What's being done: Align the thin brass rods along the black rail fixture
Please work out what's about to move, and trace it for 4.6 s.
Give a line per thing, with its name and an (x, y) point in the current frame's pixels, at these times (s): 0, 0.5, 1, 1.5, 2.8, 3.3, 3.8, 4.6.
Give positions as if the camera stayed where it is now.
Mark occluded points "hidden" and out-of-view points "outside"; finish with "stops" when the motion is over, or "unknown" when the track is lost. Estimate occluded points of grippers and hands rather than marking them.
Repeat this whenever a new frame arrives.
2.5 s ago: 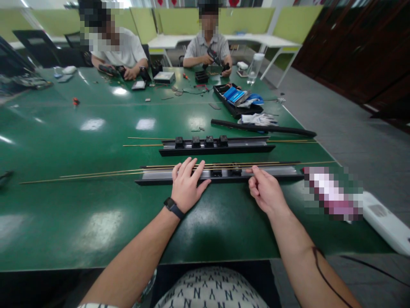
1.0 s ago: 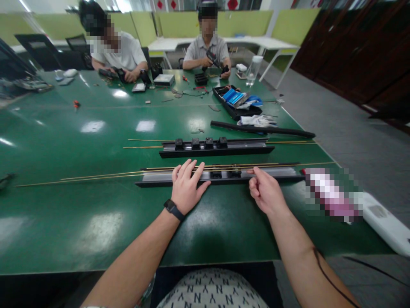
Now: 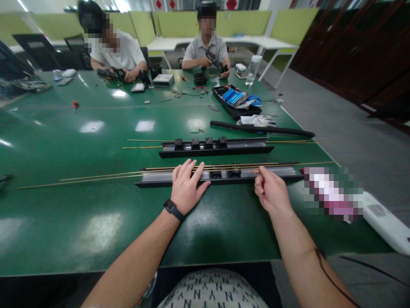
long thin brass rod: (143, 174) (145, 173) (146, 172) (152, 172) (153, 172) (156, 172) (158, 172) (161, 171)

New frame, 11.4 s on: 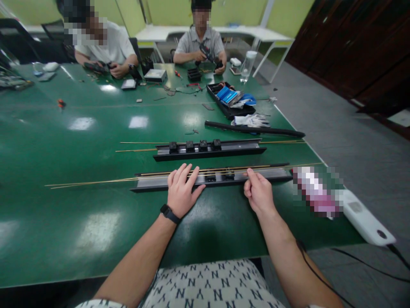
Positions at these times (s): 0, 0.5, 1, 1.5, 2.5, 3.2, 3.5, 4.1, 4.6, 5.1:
long thin brass rod: (156, 176) (156, 177) (156, 176) (156, 177) (158, 176) (153, 177) (154, 178) (150, 178) (148, 178) (142, 179)

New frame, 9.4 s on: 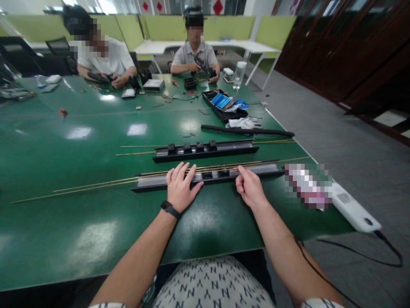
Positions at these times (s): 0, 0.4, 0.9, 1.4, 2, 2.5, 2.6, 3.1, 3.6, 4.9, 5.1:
long thin brass rod: (138, 180) (135, 179) (138, 179) (135, 180) (133, 181) (132, 180) (132, 179) (131, 179) (129, 181) stops

